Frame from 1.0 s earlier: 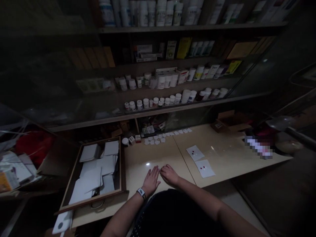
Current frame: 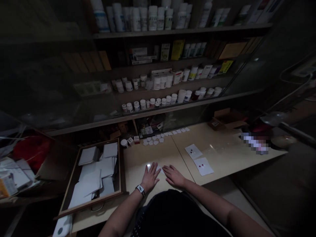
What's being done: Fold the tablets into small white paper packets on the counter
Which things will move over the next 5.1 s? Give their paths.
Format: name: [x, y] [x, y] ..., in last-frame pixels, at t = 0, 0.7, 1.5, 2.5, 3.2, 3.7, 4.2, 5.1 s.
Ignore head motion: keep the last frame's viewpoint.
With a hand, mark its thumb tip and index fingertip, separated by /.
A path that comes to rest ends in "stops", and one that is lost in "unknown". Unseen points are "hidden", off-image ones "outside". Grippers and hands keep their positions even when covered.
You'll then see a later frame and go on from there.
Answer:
small folded white paper packet: [159, 170] [160, 169] [159, 170] [159, 168] stops
left hand: [159, 179]/[161, 169] [162, 176]/[161, 175] [159, 172]/[160, 172] [159, 171]/[160, 171] [156, 169]/[157, 164] [155, 168]/[159, 164] [155, 167]/[159, 161] [155, 166]/[156, 161]
right hand: [167, 179]/[161, 172] [163, 173]/[160, 174] [160, 171]/[159, 171] [160, 169]/[159, 171] [161, 167]/[159, 166] [160, 165]/[159, 166] [160, 165]/[158, 164] [159, 169]/[158, 166]

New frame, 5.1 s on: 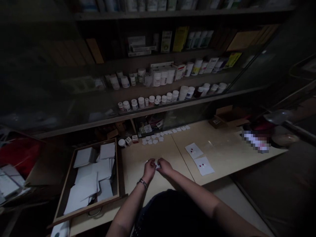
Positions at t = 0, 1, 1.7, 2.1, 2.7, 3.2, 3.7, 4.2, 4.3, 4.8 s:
left hand: [154, 166]/[156, 161] [155, 169]/[157, 159] [156, 166]/[159, 166] [158, 167]/[161, 165] [155, 168]/[158, 166] [157, 168]/[158, 167] [156, 168]/[157, 170] [155, 167]/[156, 169] [154, 167]/[156, 169] [153, 164]/[155, 162]

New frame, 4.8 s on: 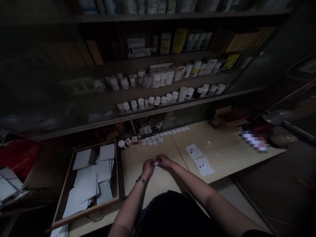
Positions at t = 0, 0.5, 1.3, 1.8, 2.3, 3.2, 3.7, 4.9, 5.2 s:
small folded white paper packet: [156, 164] [156, 164] [156, 162] [155, 162] [154, 161] [167, 139] stops
white paper wrapper with tablets: [194, 151] [194, 151] [194, 151] [194, 151] [194, 151] [194, 151] [186, 153] [157, 171] [157, 171]
left hand: [153, 166]/[156, 163] [148, 169]/[152, 164] [159, 176]/[157, 164] [158, 175]/[157, 164] [144, 190]/[146, 185] [159, 175]/[161, 171] [161, 174]/[163, 172] [155, 185]/[156, 180] [156, 184]/[158, 175]
right hand: [159, 166]/[157, 163] [164, 160]/[160, 159] [159, 175]/[155, 164] [159, 174]/[155, 164] [155, 169]/[152, 160] [179, 147]/[176, 146] [194, 157]/[192, 154] [164, 172]/[161, 171] [163, 172]/[160, 170]

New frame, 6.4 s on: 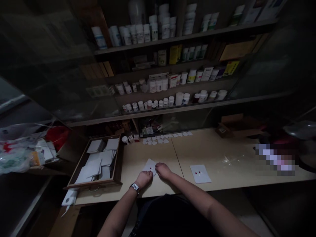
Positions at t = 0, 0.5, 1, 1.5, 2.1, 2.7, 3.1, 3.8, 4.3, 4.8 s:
left hand: [149, 177]/[151, 176] [146, 171]/[148, 166] [145, 169]/[148, 165] [154, 176]/[154, 167] [153, 176]/[154, 166] [152, 175]/[155, 168] [157, 177]/[157, 176] [154, 173]/[156, 174] [154, 172]/[155, 174] [151, 167]/[152, 170]
right hand: [157, 171]/[156, 173] [155, 168]/[155, 169] [155, 166]/[155, 166] [156, 165]/[154, 165] [159, 177]/[154, 172] [159, 175]/[153, 169] [157, 170]/[156, 170] [158, 171]/[156, 171] [156, 169]/[156, 170] [155, 167]/[155, 166]

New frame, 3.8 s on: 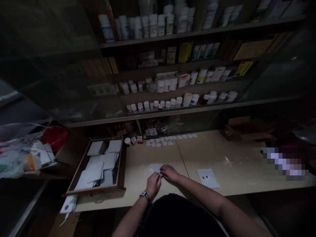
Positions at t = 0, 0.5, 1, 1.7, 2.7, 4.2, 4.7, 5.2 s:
left hand: [160, 178]/[161, 179] [159, 176]/[160, 179] [155, 171]/[156, 175] [155, 168]/[154, 166] [154, 167]/[155, 163] [152, 169]/[155, 170] [155, 174]/[157, 175] [156, 178]/[158, 177]
right hand: [163, 175]/[160, 176] [161, 173]/[161, 174] [159, 171]/[160, 170] [161, 174]/[155, 169] [163, 174]/[155, 167] [161, 174]/[155, 170] stops

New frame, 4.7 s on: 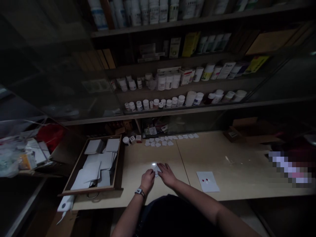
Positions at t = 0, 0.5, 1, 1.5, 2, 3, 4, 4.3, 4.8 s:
left hand: [153, 175]/[155, 175] [154, 178]/[156, 178] [154, 178]/[157, 177] [155, 181]/[158, 174] [155, 182]/[158, 175] [159, 185]/[158, 175] [155, 183]/[158, 175] stops
right hand: [159, 175]/[156, 172] [160, 176]/[154, 172] [161, 180]/[154, 174] [160, 171]/[157, 170] [158, 168]/[156, 168] [157, 174]/[158, 176] [163, 181]/[158, 178] [165, 184]/[158, 181] [164, 185]/[157, 180]

